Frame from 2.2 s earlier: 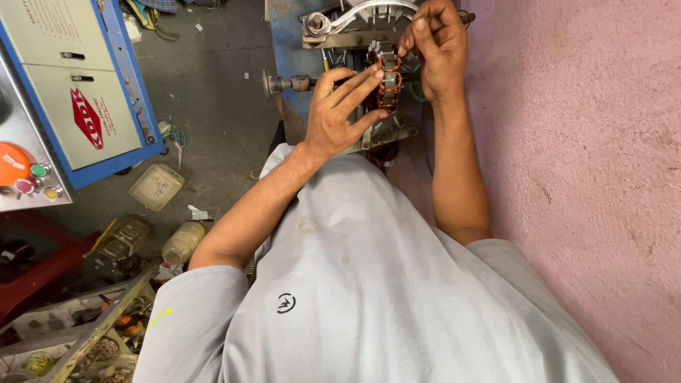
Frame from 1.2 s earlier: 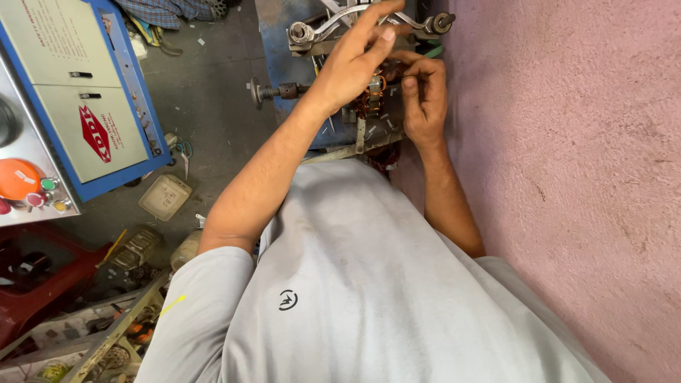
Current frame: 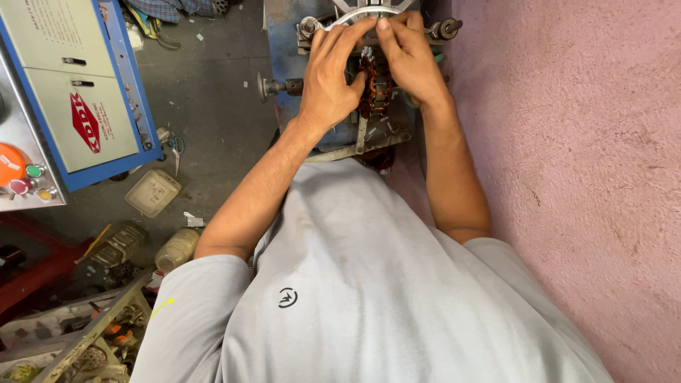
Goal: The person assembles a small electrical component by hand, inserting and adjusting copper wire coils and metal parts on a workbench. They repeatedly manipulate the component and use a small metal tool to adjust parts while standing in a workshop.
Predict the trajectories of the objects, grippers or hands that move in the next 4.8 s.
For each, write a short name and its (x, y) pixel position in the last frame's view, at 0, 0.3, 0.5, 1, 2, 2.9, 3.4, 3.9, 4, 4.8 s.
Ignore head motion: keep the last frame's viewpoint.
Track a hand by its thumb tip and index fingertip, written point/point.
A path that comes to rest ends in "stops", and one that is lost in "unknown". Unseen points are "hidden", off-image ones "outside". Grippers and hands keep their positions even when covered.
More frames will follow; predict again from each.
left hand: (360, 73)/(372, 21) (366, 71)/(361, 16) (367, 70)/(359, 24) (380, 80)/(382, 16) (364, 69)/(355, 35) unknown
right hand: (384, 26)/(373, 26) (403, 27)/outside (416, 29)/outside (413, 77)/(400, 43) (385, 40)/(384, 28) (409, 65)/(394, 58) (397, 66)/(393, 56) (393, 91)/(396, 83) stops

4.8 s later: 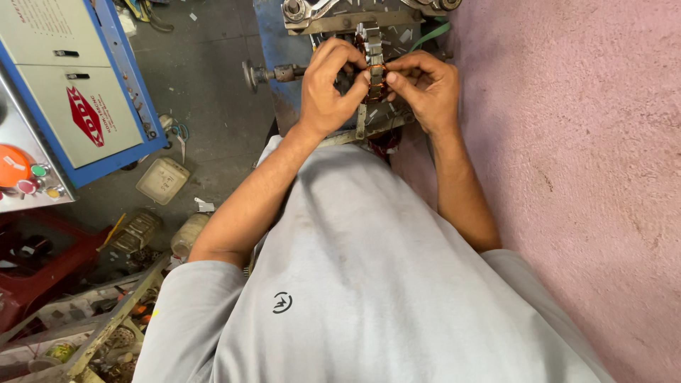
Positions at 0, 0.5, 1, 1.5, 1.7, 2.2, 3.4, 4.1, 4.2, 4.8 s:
thin metal tool with yellow handle: (297, 91) (297, 91) (297, 91) (297, 91) hidden hidden (356, 162) (395, 79) (396, 66) (371, 78)
left hand: (365, 74)/(360, 66) (361, 80)/(358, 69) (351, 79)/(357, 67) (358, 80)/(361, 64) (357, 80)/(362, 66) (355, 81)/(363, 68) (365, 74)/(362, 67) (361, 82)/(358, 75) (361, 82)/(358, 74) (358, 75)/(352, 72)
right hand: (390, 73)/(392, 66) (394, 76)/(400, 79) (323, 107)/(324, 99) (364, 129)/(369, 124) (332, 115)/(347, 102) (322, 115)/(328, 96) (387, 138)/(383, 112) (410, 66)/(392, 64) (411, 65)/(395, 63) (406, 61)/(388, 55)

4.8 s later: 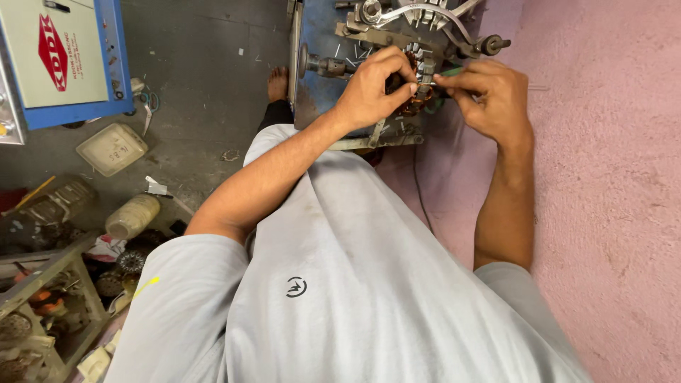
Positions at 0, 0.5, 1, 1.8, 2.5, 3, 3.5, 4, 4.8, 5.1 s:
copper-wound stator: (422, 80) (423, 78) (419, 80) (412, 83) (414, 81) (420, 53) (423, 42) (428, 30) (422, 33) (421, 35)
thin metal tool with yellow handle: (479, 86) (478, 88) (485, 87) hidden hidden hidden hidden (355, 53) stops
left hand: (413, 86)/(408, 82) (412, 86)/(406, 83) (413, 88)/(409, 82) (378, 84)/(397, 64) (363, 113)/(374, 98) (390, 108)/(383, 97) (389, 17)/outside outside (301, 112)/(323, 94) (302, 118)/(336, 106)
right hand: (455, 86)/(444, 76) (453, 88)/(442, 77) (456, 89)/(446, 75) (338, 133)/(345, 111) (398, 97)/(409, 68) (406, 61)/(409, 48) (407, 52)/(410, 38) (411, 35)/(412, 15) (389, 32)/(416, 9) (392, 38)/(418, 15)

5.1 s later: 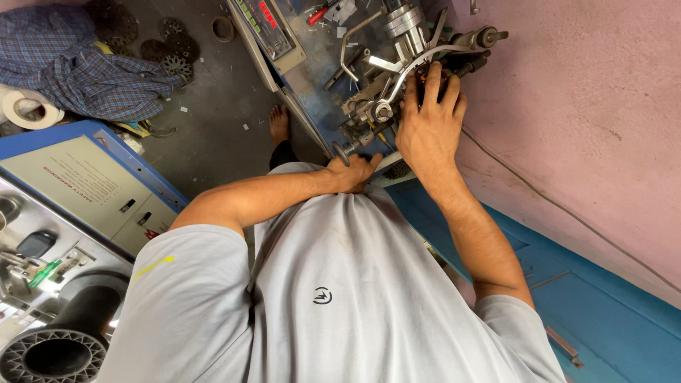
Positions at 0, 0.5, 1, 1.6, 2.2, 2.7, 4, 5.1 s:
left hand: (362, 184)/(377, 154) (364, 174)/(379, 153) (315, 147)/(316, 138) (266, 51)/(267, 70) (229, 10)/(228, 27) outside outside outside
right hand: (405, 106)/(414, 76) (414, 113)/(412, 76) (400, 121)/(420, 108) (399, 118)/(409, 108) (396, 110)/(406, 117) (419, 131)/(433, 132) (201, 297)/(233, 321) (405, 161)/(411, 165)

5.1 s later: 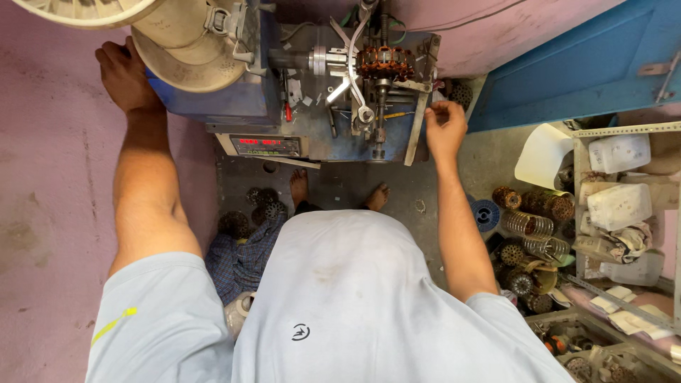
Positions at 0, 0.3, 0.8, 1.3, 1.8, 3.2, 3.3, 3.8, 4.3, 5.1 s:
left hand: (131, 55)/(131, 53) (137, 56)/(134, 59) (137, 50)/(124, 46) (133, 54)/(117, 40) (124, 57)/(117, 42) (138, 59)/(127, 48) (139, 60)/(130, 52) (133, 57)/(127, 35) (132, 53)/(119, 29) (138, 57)/(126, 38)

